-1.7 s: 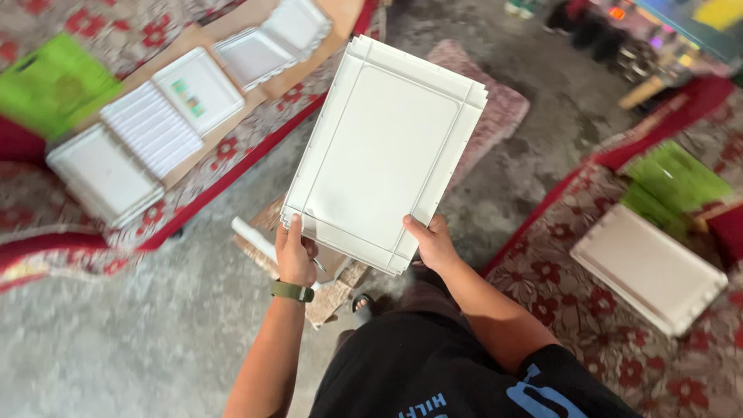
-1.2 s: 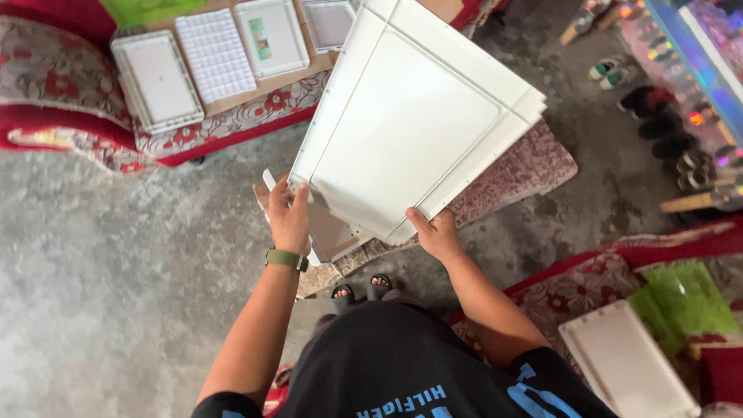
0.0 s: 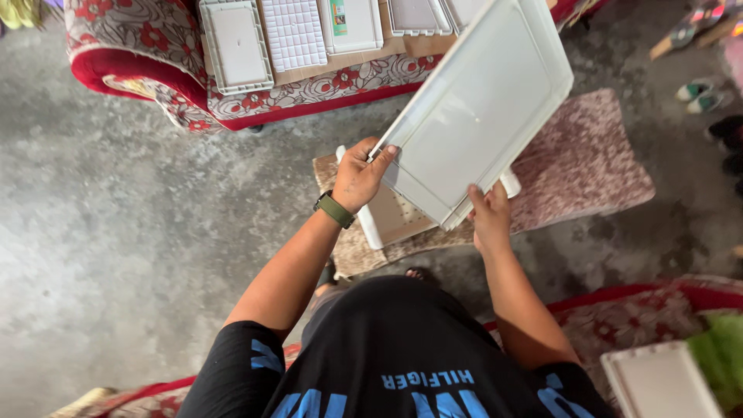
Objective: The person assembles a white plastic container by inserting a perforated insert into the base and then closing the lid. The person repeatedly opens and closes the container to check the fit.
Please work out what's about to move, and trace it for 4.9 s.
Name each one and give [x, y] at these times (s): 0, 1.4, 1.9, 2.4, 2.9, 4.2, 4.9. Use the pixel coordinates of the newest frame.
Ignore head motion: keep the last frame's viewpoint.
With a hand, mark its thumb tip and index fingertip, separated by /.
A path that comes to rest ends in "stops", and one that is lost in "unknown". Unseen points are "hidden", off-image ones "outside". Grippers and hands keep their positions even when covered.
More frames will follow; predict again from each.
white rectangular plastic panel: [476, 110] [311, 74] [314, 60] [294, 96] [288, 127] [363, 102] [335, 83]
white perforated container base with side walls: [404, 211] [447, 163] [447, 169] [426, 177] [431, 186] [407, 170] [408, 163]
small thin metal tool: [371, 156] [282, 181] [295, 194] [309, 207] [314, 236] [334, 195] [307, 192]
left hand: [394, 152]/[393, 159] [277, 126]/[285, 131] [286, 126]/[294, 131] [278, 162]/[286, 166] [277, 193]/[285, 196] [331, 141]/[335, 149] [294, 136]/[301, 144]
right hand: [471, 185]/[479, 168] [433, 201]/[442, 188] [482, 229]/[477, 221] [509, 201]/[504, 203] [505, 180]/[497, 176] [481, 198]/[500, 177] [498, 176]/[510, 157]

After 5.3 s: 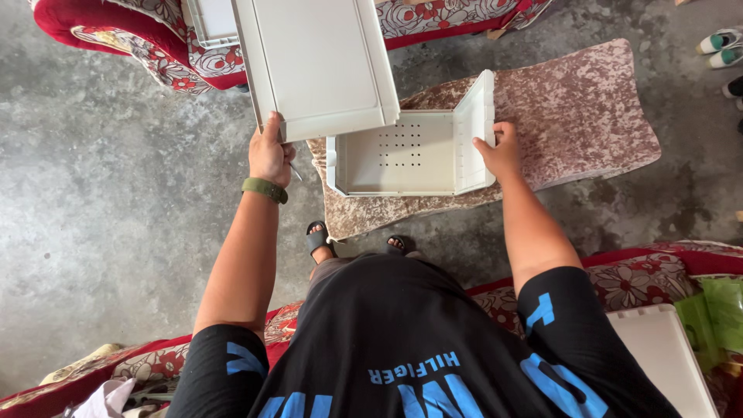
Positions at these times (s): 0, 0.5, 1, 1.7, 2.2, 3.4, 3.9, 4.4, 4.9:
white rectangular plastic panel: [316, 52] [371, 33] [427, 83] [391, 144] [415, 122] [377, 206] [382, 194] [416, 167] [455, 187]
white perforated container base with side walls: [399, 149] [347, 190] stops
small thin metal tool: [295, 172] [319, 152] hidden hidden hidden hidden [301, 221] [307, 178] [313, 138]
left hand: [272, 112]/[282, 119] [302, 81]/[312, 90] [342, 125]/[350, 131] [327, 107]/[308, 78] [316, 100]/[318, 105] [335, 141]/[334, 133] [308, 179]/[316, 174] [329, 167]/[322, 180] [331, 147]/[324, 152]
right hand: [477, 140]/[494, 129] [538, 108]/[511, 106] [465, 126]/[463, 113] [450, 184]/[398, 165] [462, 167]/[439, 178] [386, 181]/[405, 184] [404, 173]/[420, 178] [456, 165]/[472, 178] [440, 168]/[464, 174]

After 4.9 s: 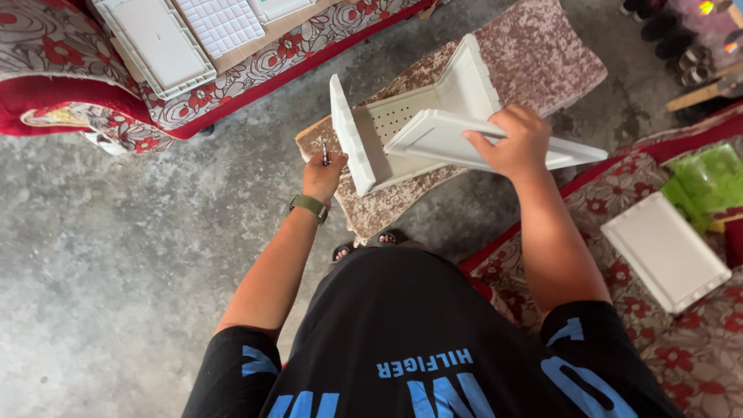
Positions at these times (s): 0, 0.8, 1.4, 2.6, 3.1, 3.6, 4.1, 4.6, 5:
white rectangular plastic panel: [488, 142] [479, 154] [430, 166] [413, 157] [426, 149] [424, 150] [420, 154] [422, 148] [410, 152]
small thin metal tool: [325, 153] [338, 159] [310, 163] hidden hidden [456, 119] [466, 132] [464, 126] [456, 131]
left hand: [345, 156]/[339, 163] [346, 169]/[333, 156] [323, 173]/[309, 159] [308, 157]/[303, 167] [410, 126]/[387, 92] [448, 147]/[439, 127] [440, 138]/[444, 138] [453, 140]/[457, 133] [447, 140]/[452, 133]
right hand: [467, 130]/[491, 127] [460, 153]/[473, 141] [418, 170]/[428, 158] [380, 165]/[394, 158] [375, 165]/[381, 148] [375, 161]/[373, 150] [379, 171]/[371, 146] [474, 156]/[500, 130] [464, 153]/[476, 116]

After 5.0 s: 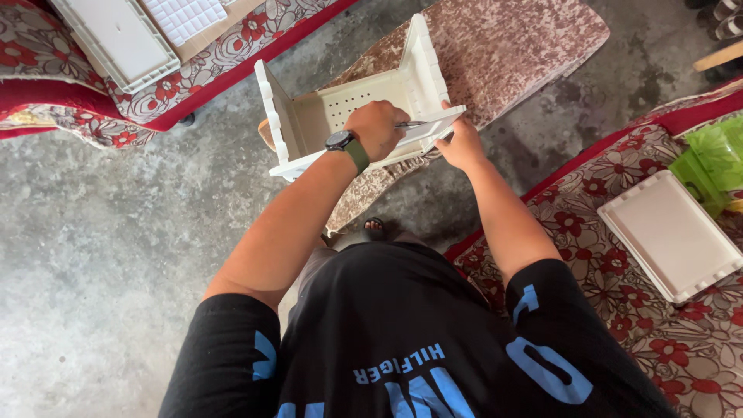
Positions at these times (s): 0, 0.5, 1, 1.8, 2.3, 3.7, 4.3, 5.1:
left hand: [400, 133]/[406, 125] [406, 129]/[412, 122] [408, 125]/[413, 118] [292, 178]/[266, 151] [301, 164]/[292, 154] [299, 164]/[290, 157] stops
right hand: [436, 140]/[446, 100] [438, 132]/[438, 115] [436, 120]/[438, 102] [439, 116]/[442, 98] [441, 113]/[441, 101] [439, 111]/[444, 108] [443, 124]/[448, 110] [428, 122]/[435, 106]

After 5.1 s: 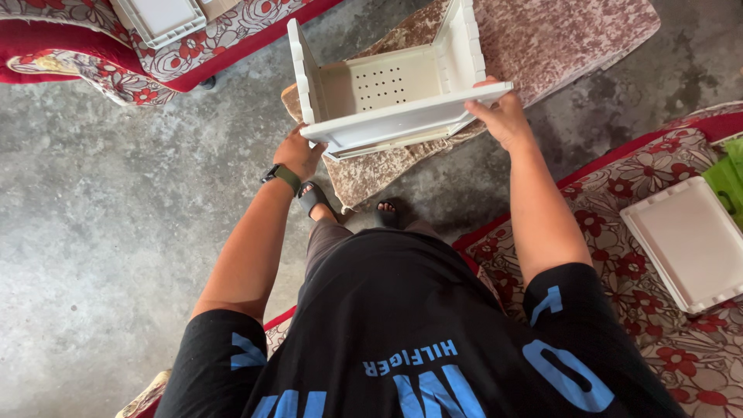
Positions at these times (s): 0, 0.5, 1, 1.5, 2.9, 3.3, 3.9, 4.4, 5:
left hand: [324, 146]/[312, 128] [322, 145]/[312, 131] [323, 147]/[311, 130] [324, 148]/[314, 129] [334, 145]/[314, 135] [325, 116]/[320, 141] [317, 123]/[323, 132] [317, 118]/[319, 136] [322, 119]/[319, 134]
right hand: [465, 109]/[473, 91] [488, 89]/[479, 90] [505, 79]/[492, 87] [504, 80]/[490, 86] [505, 78]/[489, 86] [504, 79]/[489, 87] [488, 81]/[483, 93] [483, 83]/[479, 92] [488, 79]/[479, 90]

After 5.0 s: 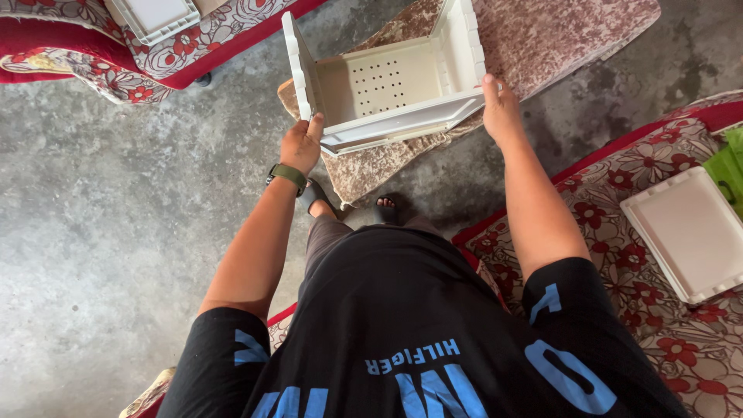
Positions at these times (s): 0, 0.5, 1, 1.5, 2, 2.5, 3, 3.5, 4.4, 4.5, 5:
small thin metal tool: hidden hidden hidden hidden [292, 113] [299, 118] [303, 122] [306, 119] [316, 128] [323, 128] [336, 127]
left hand: [321, 117]/[318, 133] [319, 117]/[318, 135] [323, 115]/[324, 137] [327, 118]/[324, 141] [315, 117]/[294, 125] [320, 132]/[302, 128] [326, 130]/[308, 131] [325, 129]/[308, 130] [333, 156]/[324, 133] [336, 156]/[327, 137] [334, 150]/[332, 131]
right hand: [488, 76]/[479, 87] [489, 76]/[480, 84] [487, 76]/[482, 86] [416, 114]/[437, 86] [396, 128]/[404, 117] [402, 126]/[408, 114] [400, 127]/[410, 115] [404, 129]/[415, 119] [456, 91]/[470, 81] [492, 66]/[498, 65] [497, 80]/[491, 95]

